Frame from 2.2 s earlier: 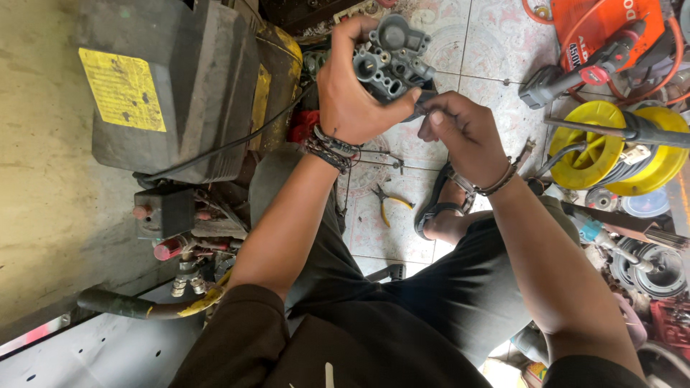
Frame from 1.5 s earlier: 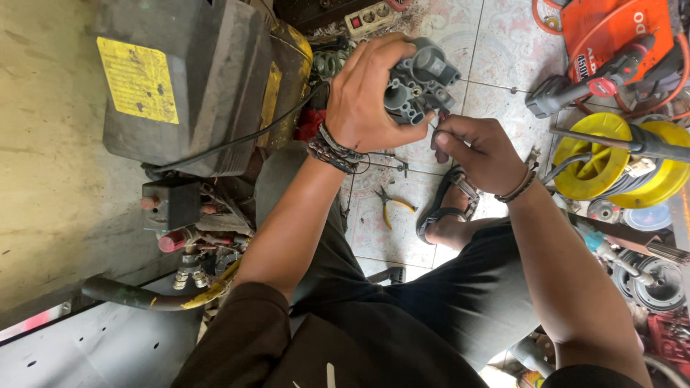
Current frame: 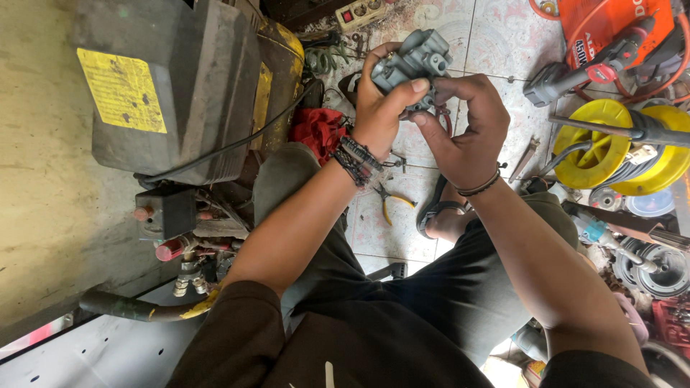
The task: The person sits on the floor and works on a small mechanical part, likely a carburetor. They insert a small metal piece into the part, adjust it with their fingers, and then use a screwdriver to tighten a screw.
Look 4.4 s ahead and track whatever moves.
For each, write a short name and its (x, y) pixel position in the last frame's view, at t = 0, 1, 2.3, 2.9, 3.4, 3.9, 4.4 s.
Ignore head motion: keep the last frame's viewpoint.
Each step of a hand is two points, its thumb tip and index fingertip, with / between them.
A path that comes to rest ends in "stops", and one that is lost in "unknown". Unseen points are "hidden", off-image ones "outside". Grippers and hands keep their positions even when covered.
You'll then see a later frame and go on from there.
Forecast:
grey metal carburetor body: (413, 69) (423, 77) stops
left hand: (422, 84)/(402, 49) (424, 97)/(417, 52) (428, 101)/(425, 56) stops
right hand: (416, 110)/(435, 87) (412, 118)/(437, 102) (413, 119)/(439, 106) (414, 122)/(437, 100) (437, 128)/(443, 106) (467, 120)/(470, 103) (445, 140)/(447, 123)

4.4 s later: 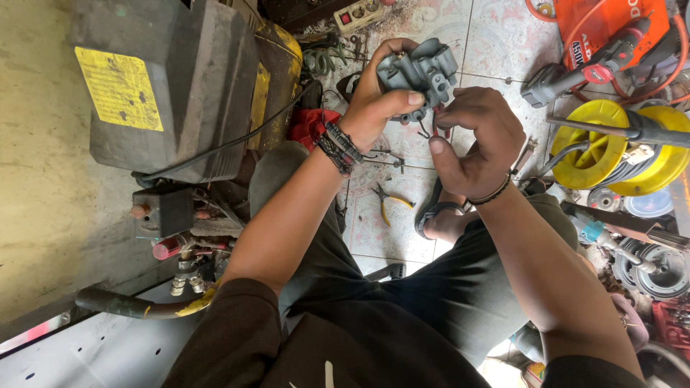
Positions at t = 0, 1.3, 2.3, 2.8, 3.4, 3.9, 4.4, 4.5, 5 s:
grey metal carburetor body: (418, 75) (413, 79) (415, 74) (418, 71) (422, 77) (424, 80) (423, 82) (423, 83) (412, 99)
left hand: (417, 97)/(417, 52) (415, 73)/(418, 83) (423, 70)/(415, 72) (419, 76)/(409, 61) (423, 91)/(412, 58) (425, 96)/(418, 61) (423, 100)/(419, 61) (421, 101)/(419, 63) (411, 108)/(406, 82)
right hand: (438, 136)/(440, 120) (432, 104)/(434, 95) (430, 94)/(442, 99) (428, 98)/(439, 97) (428, 110)/(438, 108) (437, 118)/(438, 99) (426, 120)/(434, 105) (424, 124)/(433, 105) (449, 79)/(447, 95)

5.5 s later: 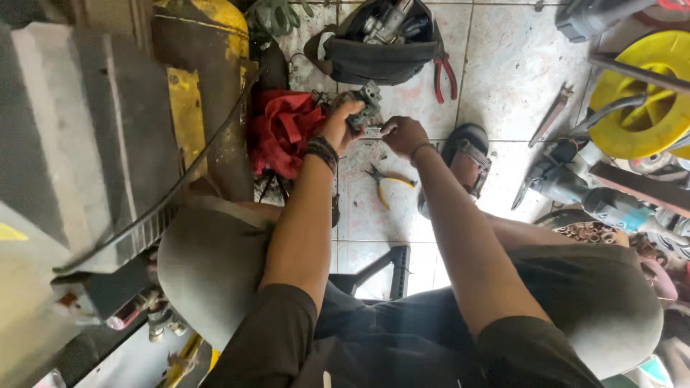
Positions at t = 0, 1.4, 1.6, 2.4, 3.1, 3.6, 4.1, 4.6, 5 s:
grey metal carburetor body: (363, 106) (358, 120) (357, 121) (358, 120) (359, 120) (358, 119) (359, 118) (360, 122) (362, 100)
left hand: (366, 104)/(363, 107) (358, 119)/(355, 122) (357, 118)/(354, 122) (356, 119)/(354, 122) (357, 117)/(355, 121) (357, 116)/(357, 122) (357, 116)/(357, 122) (358, 119)/(357, 124) (365, 100)/(360, 90)
right hand: (386, 135)/(381, 129) (376, 140)/(377, 134) (377, 138)/(377, 136) (375, 138)/(375, 139) (382, 136)/(374, 133) (388, 130)/(378, 133) (383, 131)/(377, 125) (368, 154)/(372, 149) (367, 132)/(370, 135)

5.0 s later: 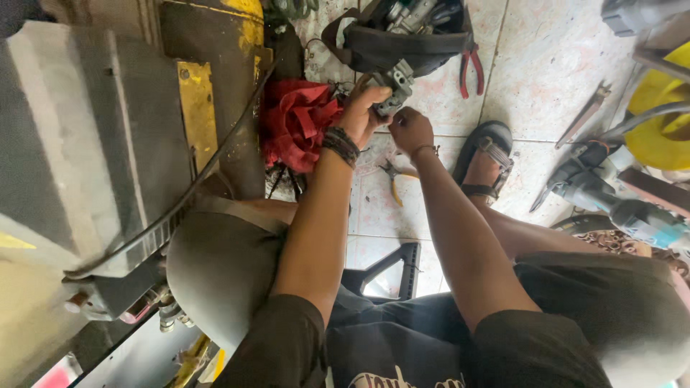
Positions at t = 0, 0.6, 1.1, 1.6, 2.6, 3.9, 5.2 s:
grey metal carburetor body: (389, 87) (419, 67) (444, 134) (432, 170) (440, 159) (439, 157) (442, 169)
small metal screw: hidden (508, 60) (467, 246) (464, 277) (451, 277) (452, 267) (453, 276)
left hand: (394, 88)/(388, 75) (417, 108)/(415, 13) (446, 171)/(445, 90) (432, 213)/(430, 117) (441, 197)/(442, 108) (443, 198)/(439, 105) (442, 211)/(441, 119)
right hand: (391, 119)/(394, 121) (519, 66)/(545, 93) (473, 248)/(480, 245) (471, 281)/(473, 275) (466, 290)/(459, 264) (464, 281)/(469, 261) (465, 286)/(464, 266)

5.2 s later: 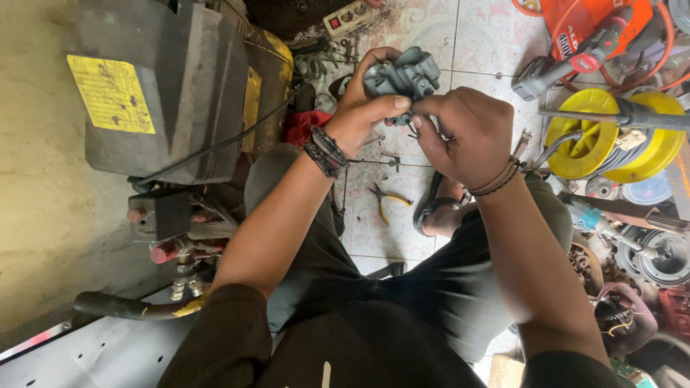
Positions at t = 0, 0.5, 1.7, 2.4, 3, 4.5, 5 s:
small metal screw: (412, 113) (412, 110) hidden hidden (411, 109) (423, 101) (416, 107)
left hand: (405, 103)/(400, 59) (404, 100)/(398, 56) (399, 95)/(392, 53) (397, 97)/(387, 51) (398, 98)/(389, 50) (409, 95)/(385, 49) (409, 99)/(392, 58)
right hand: (418, 112)/(417, 109) (418, 109)/(411, 104) (394, 126)/(414, 97) (388, 119)/(410, 94) (419, 113)/(412, 103) (429, 104)/(427, 106) (420, 105)/(422, 108)

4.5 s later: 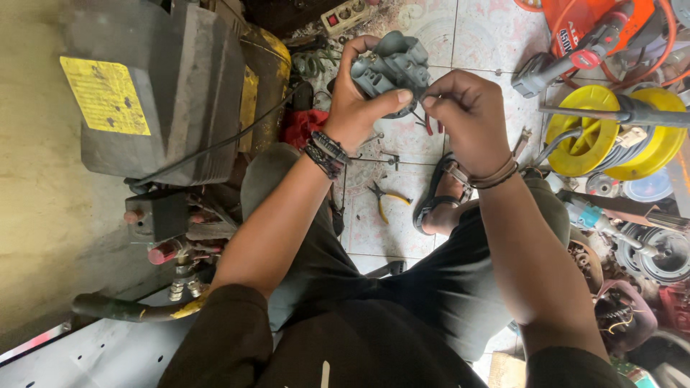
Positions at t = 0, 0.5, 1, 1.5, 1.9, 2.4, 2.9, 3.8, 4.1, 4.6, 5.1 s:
grey metal carburetor body: (391, 70) (396, 77) (398, 77) (397, 77) (398, 79) (396, 76) (400, 82) (392, 72) (392, 72) (384, 63) (377, 66)
left hand: (406, 93)/(382, 47) (407, 97)/(390, 56) (405, 98)/(393, 56) (404, 99)/(395, 58) (405, 101)/(394, 58) (404, 98)/(394, 59) (408, 104)/(396, 60) (396, 87)/(384, 55) (394, 84)/(383, 54) (388, 72)/(373, 49) (393, 76)/(361, 55)
right hand: (427, 102)/(426, 105) (418, 104)/(420, 107) (423, 104)/(423, 103) (416, 106)/(422, 105) (417, 106)/(416, 108) (425, 103)/(426, 106) (419, 111)/(424, 110) (400, 111)/(412, 92) (421, 103)/(425, 87) (463, 115)/(433, 101) (441, 89)/(439, 79)

